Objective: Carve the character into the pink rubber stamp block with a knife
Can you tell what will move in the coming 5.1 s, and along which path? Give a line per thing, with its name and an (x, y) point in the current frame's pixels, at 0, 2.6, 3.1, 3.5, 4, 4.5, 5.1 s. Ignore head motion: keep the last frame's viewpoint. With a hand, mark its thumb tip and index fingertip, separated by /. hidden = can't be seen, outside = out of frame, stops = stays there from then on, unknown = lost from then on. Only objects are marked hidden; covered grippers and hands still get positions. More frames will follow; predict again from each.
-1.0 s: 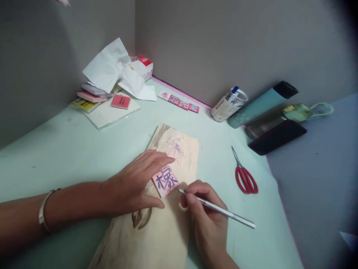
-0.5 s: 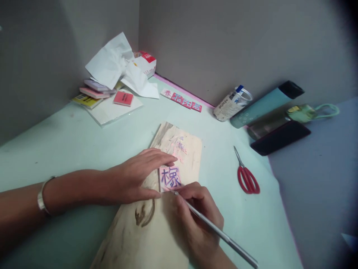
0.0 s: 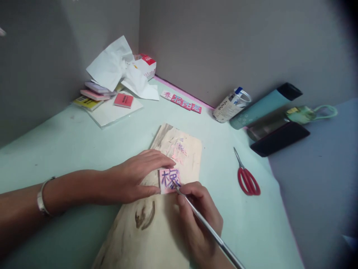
silver craft knife: (208, 227) hidden (216, 224) (201, 226) (198, 226) (198, 230) (197, 230)
left hand: (161, 186)/(176, 166) (163, 174)/(174, 168) stops

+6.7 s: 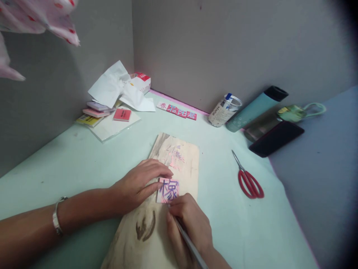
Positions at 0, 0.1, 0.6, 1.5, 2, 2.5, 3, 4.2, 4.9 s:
silver craft knife: (190, 244) (189, 244) (189, 244) (192, 247) (199, 239) (204, 230) (205, 230) (204, 235) (198, 242)
right hand: (174, 212)/(168, 222) (174, 211)/(167, 222) (172, 214)/(167, 225) (173, 215)/(167, 225) (176, 213)/(172, 221) (177, 206)/(176, 216) (177, 207)/(176, 216) (177, 211)/(175, 220) (174, 216)/(170, 224)

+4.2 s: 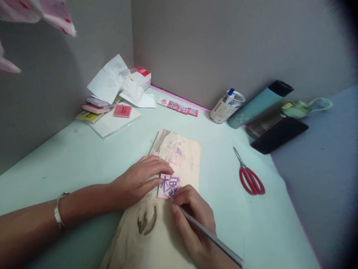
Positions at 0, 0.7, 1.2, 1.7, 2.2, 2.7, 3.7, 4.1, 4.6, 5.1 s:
silver craft knife: (205, 230) (199, 237) (209, 237) (205, 235) (203, 235) (205, 235) (204, 238) (200, 238) stops
left hand: (163, 177)/(172, 176) (163, 177)/(173, 176) (163, 178)/(173, 177) (163, 181)/(174, 177) (164, 182)/(174, 177) (163, 181)/(174, 177) (164, 203)/(174, 176) (166, 203)/(171, 176) stops

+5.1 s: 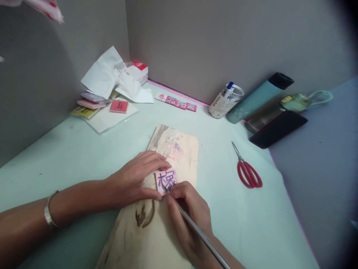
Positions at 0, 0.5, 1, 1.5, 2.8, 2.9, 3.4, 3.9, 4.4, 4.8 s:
silver craft knife: (197, 229) (197, 230) (198, 231) (200, 232) (195, 235) (194, 235) (188, 240) (190, 237) (192, 236) (193, 234)
right hand: (174, 197)/(170, 203) (175, 198)/(170, 206) (175, 199)/(172, 209) (177, 202)/(174, 212) (175, 205)/(170, 212) (175, 206)/(170, 213) (172, 210)/(166, 221) (175, 210)/(168, 219) (175, 208)/(167, 215) (174, 207)/(169, 214)

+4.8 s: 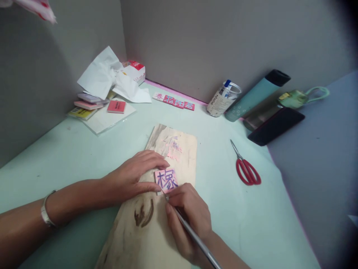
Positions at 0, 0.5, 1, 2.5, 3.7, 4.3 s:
silver craft knife: (191, 232) (199, 228) (200, 228) (197, 210) stops
left hand: (164, 189)/(169, 169) (162, 185)/(171, 174) (159, 180)/(161, 184) (159, 194)/(162, 174) stops
right hand: (172, 205)/(167, 212) (173, 200)/(169, 206) (174, 198)/(170, 205) (171, 187)/(170, 195) (172, 189)/(172, 198) (172, 189)/(175, 200)

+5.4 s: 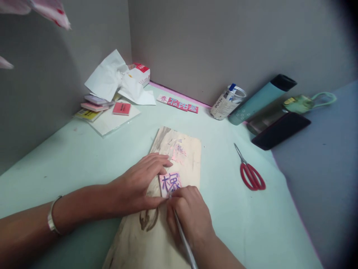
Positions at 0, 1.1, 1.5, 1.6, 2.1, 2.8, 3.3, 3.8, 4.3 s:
silver craft knife: (183, 236) (209, 206) (208, 207) (208, 206) (209, 207) (208, 207) (208, 207) (209, 209) (184, 241)
left hand: (165, 194)/(168, 180) (163, 197)/(176, 176) stops
right hand: (174, 202)/(168, 213) (182, 190)/(184, 201) (181, 191)/(183, 200) (181, 191)/(183, 200) (181, 192)/(184, 201) (180, 194)/(184, 203) (180, 193)/(184, 203) (181, 193)/(185, 204) (176, 203)/(171, 217)

